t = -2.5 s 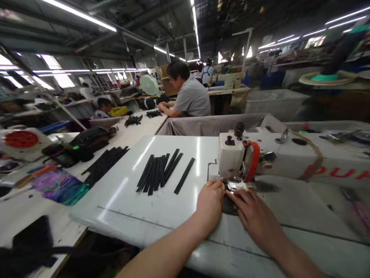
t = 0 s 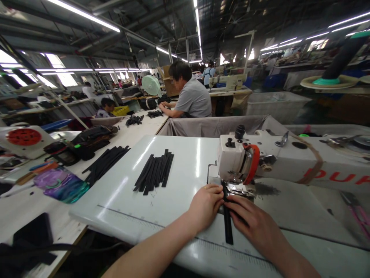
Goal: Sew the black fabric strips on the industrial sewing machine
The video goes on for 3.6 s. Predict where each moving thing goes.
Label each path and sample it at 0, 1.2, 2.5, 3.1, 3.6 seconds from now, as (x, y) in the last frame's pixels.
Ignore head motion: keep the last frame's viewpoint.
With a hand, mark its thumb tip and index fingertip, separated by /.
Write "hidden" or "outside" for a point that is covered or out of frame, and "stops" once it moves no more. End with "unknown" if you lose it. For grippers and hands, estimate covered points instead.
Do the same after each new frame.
black fabric strip: (227, 215) (226, 193) (225, 188) (217, 177) (173, 167)
left hand: (224, 200)/(227, 201) (224, 195)/(229, 194) (226, 194)/(228, 192) (219, 182)/(223, 184) (185, 180)/(180, 184)
right hand: (234, 211)/(225, 204) (241, 211)/(229, 208) stops

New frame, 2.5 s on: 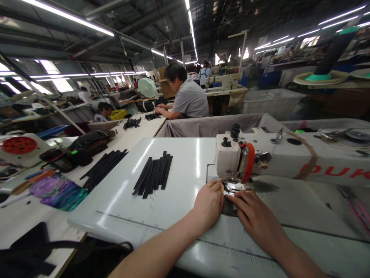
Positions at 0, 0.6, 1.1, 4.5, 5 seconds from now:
black fabric strip: (224, 187) (216, 176) (172, 168) hidden hidden
left hand: (225, 193)/(228, 191) (218, 181)/(222, 183) (183, 181)/(179, 185) unknown

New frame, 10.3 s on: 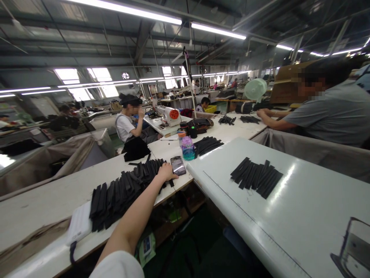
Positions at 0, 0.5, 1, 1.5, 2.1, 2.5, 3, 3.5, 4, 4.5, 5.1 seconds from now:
left hand: (178, 178)/(174, 171) (266, 213)/(264, 212) outside outside outside outside outside outside outside outside outside

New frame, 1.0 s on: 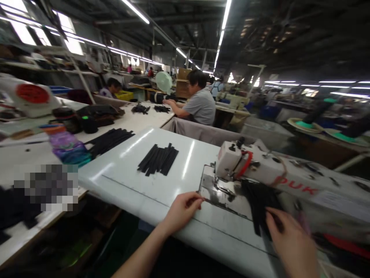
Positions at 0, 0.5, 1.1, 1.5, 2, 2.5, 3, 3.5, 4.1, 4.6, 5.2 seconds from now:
black fabric strip: hidden (255, 211) (214, 210) (214, 210) (214, 211) (215, 209) (216, 207) (216, 194) (216, 185) (216, 185) (212, 178)
left hand: (202, 200)/(205, 202) (212, 202)/(212, 201) (214, 192)/(214, 191) (215, 193)/(216, 194) (214, 193)/(214, 195) (214, 192)/(215, 194) (215, 190)/(216, 194) (214, 187)/(217, 189) (215, 188)/(216, 191) (216, 187)/(217, 190) (211, 179)/(214, 183)
right hand: (272, 216)/(269, 211) (256, 217)/(259, 209) (224, 210)/(212, 201) (223, 210)/(213, 201) (222, 209)/(213, 200) (223, 207)/(213, 200) (223, 205)/(213, 196) (226, 208)/(217, 207) (226, 198)/(218, 190) stops

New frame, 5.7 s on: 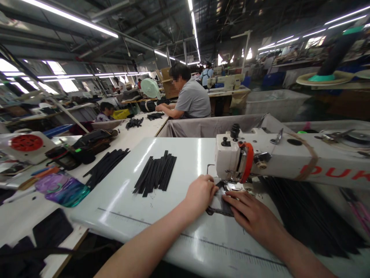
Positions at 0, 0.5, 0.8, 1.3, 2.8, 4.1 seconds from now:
black fabric strip: (220, 185) (227, 215) (227, 212) (226, 203) (224, 188) (199, 164)
left hand: (215, 184)/(214, 189) (224, 201)/(227, 199) (224, 198)/(227, 199) (221, 195)/(227, 193) (224, 195)/(227, 193) (208, 177)/(208, 182)
right hand: (236, 206)/(224, 198) (234, 209)/(224, 203) (234, 208)/(225, 202) (237, 214)/(230, 215) (235, 203)/(226, 195) (268, 198)/(266, 194)

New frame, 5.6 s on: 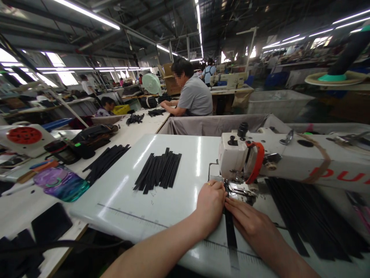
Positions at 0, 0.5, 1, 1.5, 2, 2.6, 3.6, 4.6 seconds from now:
black fabric strip: (230, 229) (230, 218) (227, 198) (227, 187) (226, 186) (219, 175) (228, 205) (229, 212)
left hand: (226, 192)/(228, 199) (225, 189)/(228, 194) (224, 191)/(228, 194) (226, 192)/(231, 197) (227, 190)/(228, 193) (222, 177)/(222, 177) (224, 198)/(224, 199) (227, 206)/(230, 195)
right hand: (237, 213)/(224, 204) (241, 209)/(227, 203) (240, 213)/(229, 211) (240, 207)/(226, 196) (239, 207)/(227, 196) (241, 208)/(229, 202) (236, 210)/(225, 203) (238, 216)/(229, 211)

